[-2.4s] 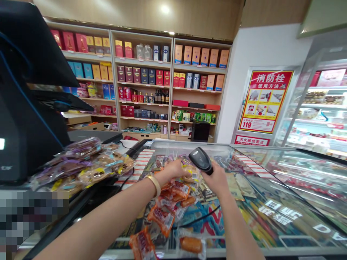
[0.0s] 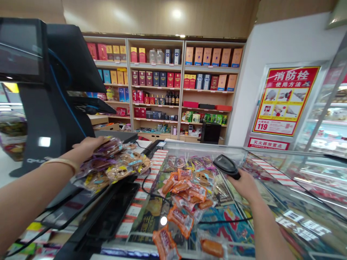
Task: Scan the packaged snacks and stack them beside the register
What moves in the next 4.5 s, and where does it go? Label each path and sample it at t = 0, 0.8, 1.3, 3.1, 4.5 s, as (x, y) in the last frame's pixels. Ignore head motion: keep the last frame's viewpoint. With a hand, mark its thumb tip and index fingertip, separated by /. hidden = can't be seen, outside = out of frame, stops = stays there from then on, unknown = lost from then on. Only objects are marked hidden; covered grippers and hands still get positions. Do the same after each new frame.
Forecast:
black barcode scanner: (227, 166) (224, 166) (222, 164) (217, 169) (223, 162)
clear and yellow snack packet: (104, 141) (83, 154) stops
clear and yellow snack packet: hidden (200, 174) (204, 173) (96, 135) hidden
left hand: (105, 137)/(97, 142) (199, 173)/(193, 169) (206, 171)/(199, 167) (100, 131)/(93, 127) (209, 179)/(205, 169)
right hand: (229, 175)/(228, 172) (226, 176)/(225, 174) (226, 175)/(223, 170) (221, 179)/(219, 177) (224, 173)/(223, 169)

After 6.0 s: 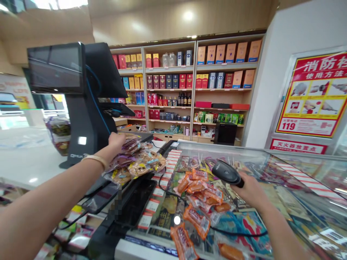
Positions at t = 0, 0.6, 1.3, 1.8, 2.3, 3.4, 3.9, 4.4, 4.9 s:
black barcode scanner: (227, 173) (226, 173) (220, 176) (215, 180) (212, 182) (216, 178) stops
orange sausage packet: (183, 185) (183, 185) (183, 172) (183, 166) (179, 163) (171, 169) (172, 170) (172, 170) hidden
orange sausage packet: hidden hidden hidden hidden hidden (189, 180) (191, 178) (193, 177) (183, 169)
left hand: (127, 134)/(125, 135) (165, 152)/(165, 144) (184, 179)/(183, 174) (188, 168)/(186, 167) (184, 163)/(183, 163) (173, 176)/(175, 176) (188, 185)/(194, 176) (187, 186)/(190, 188) (181, 171)/(181, 170)
right hand: (232, 184)/(227, 180) (231, 184)/(228, 181) (223, 185)/(222, 183) (219, 188)/(216, 185) (219, 190)/(211, 183) (222, 188)/(217, 183) (220, 186)/(217, 182) (220, 187)/(218, 183) (219, 187)/(219, 185)

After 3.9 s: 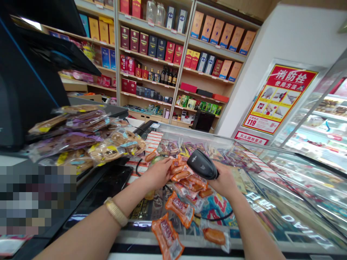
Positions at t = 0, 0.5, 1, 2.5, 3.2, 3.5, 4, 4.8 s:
orange sausage packet: (173, 165) (175, 163) (166, 156) (144, 149) (147, 152) hidden hidden hidden
orange sausage packet: hidden hidden (178, 163) (178, 163) (178, 162) (171, 151) (173, 152) (154, 149)
left hand: (169, 172)/(177, 162) (168, 173)/(171, 174) (164, 157)/(164, 157) (153, 155)/(153, 155) (173, 165)/(178, 160) (170, 156)/(170, 148) (168, 157)/(170, 148) (154, 157)/(157, 148)

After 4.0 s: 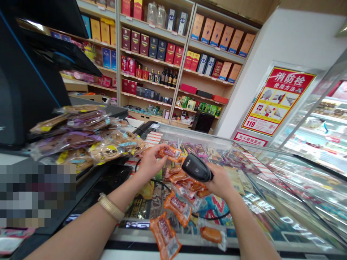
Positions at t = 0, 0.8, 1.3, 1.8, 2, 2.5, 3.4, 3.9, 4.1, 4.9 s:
orange sausage packet: (172, 152) (153, 149) (153, 146) (164, 154) (164, 154) (164, 154) (164, 154) (164, 154) (164, 154) hidden
orange sausage packet: hidden (177, 177) (177, 177) (178, 177) (178, 175) (170, 154) (150, 151) (153, 157) (153, 157) hidden
orange sausage packet: hidden hidden hidden hidden hidden (174, 171) (174, 171) (176, 171) (177, 171) (168, 148)
left hand: (166, 156)/(169, 148) (153, 157)/(157, 149) (158, 159)/(161, 154) (176, 183)/(181, 179) (175, 179)/(180, 178) (171, 152)/(168, 152) (154, 156)/(155, 154) (171, 177)/(176, 173) (171, 177)/(175, 176) (169, 146)/(165, 150)

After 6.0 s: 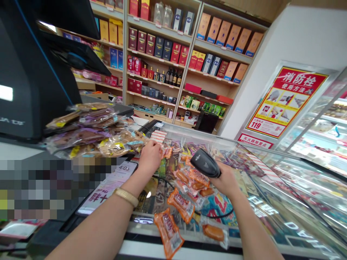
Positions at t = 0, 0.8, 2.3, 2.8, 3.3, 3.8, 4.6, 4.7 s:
orange sausage packet: (183, 177) (183, 178) (167, 149) (161, 149) (162, 156) (162, 156) hidden hidden
orange sausage packet: hidden hidden (196, 175) (196, 175) (196, 175) (197, 174) (178, 152) (178, 153)
left hand: (161, 151)/(162, 153) (183, 185)/(191, 182) (170, 148)/(172, 147) (164, 152)/(164, 148) (190, 168)/(196, 160) (190, 179)/(197, 172) (172, 157)/(177, 150) (172, 157)/(177, 150)

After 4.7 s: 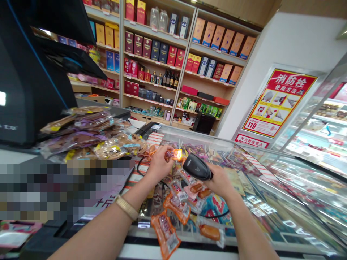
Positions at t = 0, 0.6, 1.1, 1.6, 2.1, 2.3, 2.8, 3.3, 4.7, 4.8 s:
black barcode scanner: (197, 168) (204, 162) (206, 161) (206, 161) (199, 166) (199, 165) (202, 163) stops
orange sausage packet: (175, 155) (158, 149) (157, 154) hidden hidden hidden hidden hidden hidden hidden
orange sausage packet: hidden (186, 163) (187, 165) (181, 151) (175, 148) (175, 149) (154, 139) (153, 149) hidden hidden
pink and orange sausage packet: hidden hidden hidden hidden hidden hidden (183, 160) (178, 152) (175, 147) (169, 141)
left hand: (169, 159)/(174, 152) (161, 154)/(160, 147) (184, 167)/(187, 160) (176, 151)/(175, 149) (171, 149)/(166, 150) (171, 150)/(166, 150) (154, 144)/(155, 139) (173, 156)/(178, 147) (170, 143)/(174, 142) (165, 140)/(169, 138)
right hand: (205, 178)/(199, 174) (207, 172)/(205, 169) (208, 170)/(206, 167) (207, 170)/(206, 166) (204, 175)/(200, 173) (203, 176)/(200, 173) (207, 173)/(204, 172) stops

